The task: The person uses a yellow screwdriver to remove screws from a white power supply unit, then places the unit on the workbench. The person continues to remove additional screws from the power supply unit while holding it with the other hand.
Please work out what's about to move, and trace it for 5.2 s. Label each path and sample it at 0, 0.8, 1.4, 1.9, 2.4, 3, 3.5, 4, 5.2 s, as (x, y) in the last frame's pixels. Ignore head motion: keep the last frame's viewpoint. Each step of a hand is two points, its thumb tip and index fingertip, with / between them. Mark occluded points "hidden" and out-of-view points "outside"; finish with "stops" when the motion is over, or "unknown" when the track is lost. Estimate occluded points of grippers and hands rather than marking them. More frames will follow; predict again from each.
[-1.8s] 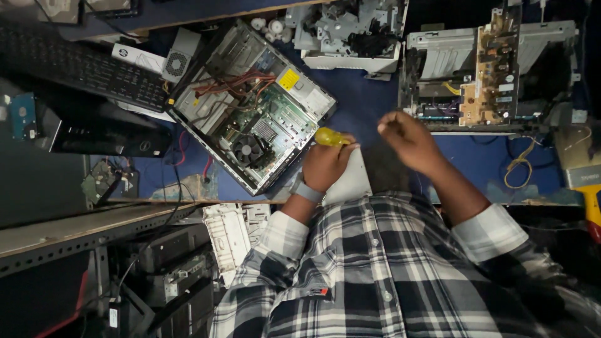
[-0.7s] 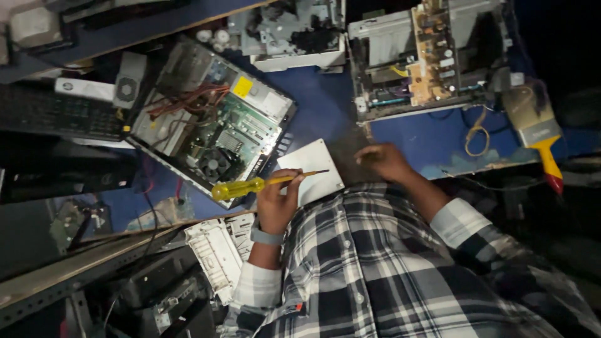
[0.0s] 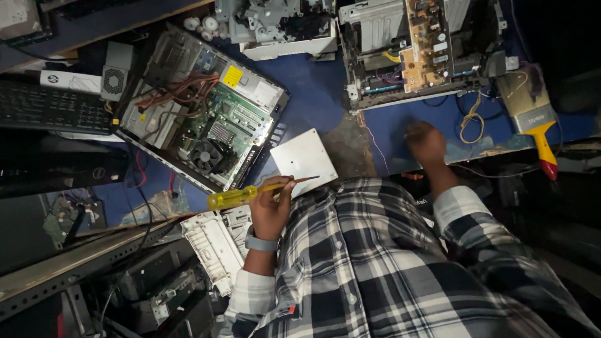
yellow screwdriver: (257, 192) (256, 195) (272, 194) (276, 187) (277, 183) (272, 180) (277, 179) (284, 172) (300, 163)
left hand: (293, 182)/(287, 181) (291, 185)/(288, 183) (304, 188)/(301, 183) (303, 186)/(302, 176) (302, 183)/(305, 177) (295, 179)/(299, 172) (304, 179)/(305, 171) (318, 173)/(312, 169) (317, 185)/(308, 167)
right hand: (404, 131)/(407, 124) (404, 145)/(411, 137) (353, 180)/(349, 172) (350, 187)/(347, 182) (355, 186)/(349, 180) (350, 171)/(346, 176) (353, 171)/(356, 179) (350, 175)/(349, 176) (353, 166)/(366, 170)

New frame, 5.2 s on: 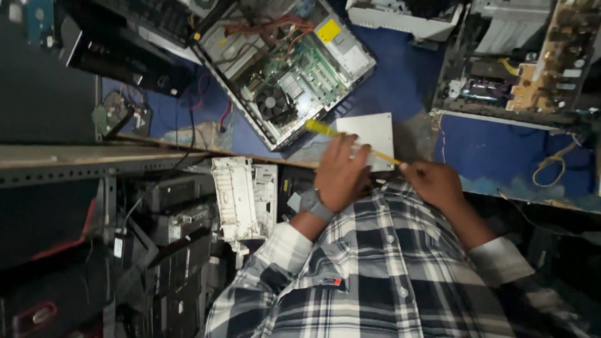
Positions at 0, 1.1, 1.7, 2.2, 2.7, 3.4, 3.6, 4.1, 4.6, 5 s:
yellow screwdriver: (353, 144) (365, 134) (386, 149) (425, 180) (426, 181) (426, 182) (412, 175) (422, 176) (419, 167) (412, 184)
left hand: (367, 170)/(366, 149) (338, 166)/(338, 163) (388, 151)/(406, 150) (401, 173)/(415, 168) (405, 175)/(415, 169) (405, 178)/(407, 167) (404, 178)/(409, 168) (406, 174)/(410, 164) (401, 166)/(409, 166) (400, 179)/(408, 168)
right hand: (401, 167)/(411, 175) (401, 177)/(406, 156) (379, 193)/(384, 176) (411, 187)/(431, 169) (411, 186)/(431, 170) (421, 187)/(417, 184) (424, 175)/(435, 196) (396, 188)/(424, 167) (438, 152)/(435, 184) (384, 181)/(409, 176)

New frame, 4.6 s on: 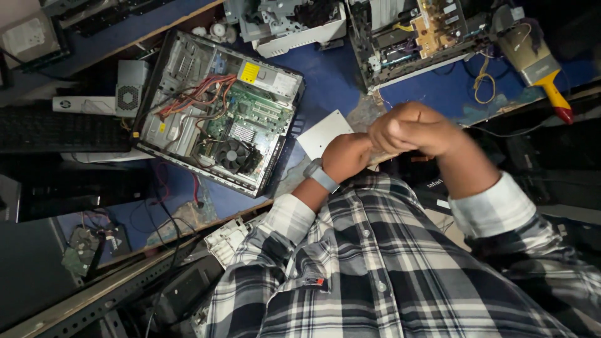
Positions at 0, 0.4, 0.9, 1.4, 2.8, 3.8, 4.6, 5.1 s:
yellow screwdriver: (387, 139) (390, 155) (383, 135) hidden hidden (347, 150) (306, 157) (262, 176)
left hand: (372, 149)/(378, 145) (378, 159)/(378, 146) (370, 149)/(371, 145) (373, 158)/(376, 148) (362, 153)/(368, 150) (366, 152)/(364, 147) (342, 154)/(336, 150) (294, 168)/(294, 165)
right hand: (394, 114)/(408, 142) (366, 163)/(384, 148) (385, 114)/(383, 138) (390, 140)/(402, 156) (382, 121)/(393, 145) (391, 117)/(385, 114) (371, 155)/(368, 150) (413, 105)/(414, 105)

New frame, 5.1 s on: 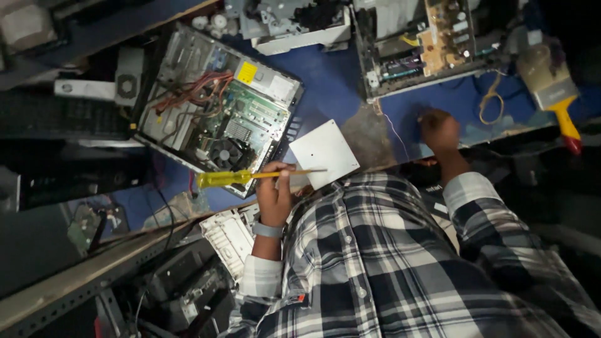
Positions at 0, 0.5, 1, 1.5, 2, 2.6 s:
yellow screwdriver: (254, 176) (295, 151) (300, 155) (306, 152) (331, 164) (341, 159)
left hand: (286, 171)/(287, 167) (299, 179)/(288, 171) (325, 188)/(299, 174) (320, 186)/(299, 171) (327, 174)/(324, 164) (342, 171)/(333, 159)
right hand: (418, 112)/(419, 112) (383, 133)/(382, 127) (353, 171)/(344, 155) (349, 168)/(346, 151) (359, 139)/(356, 132) (367, 134)/(366, 140)

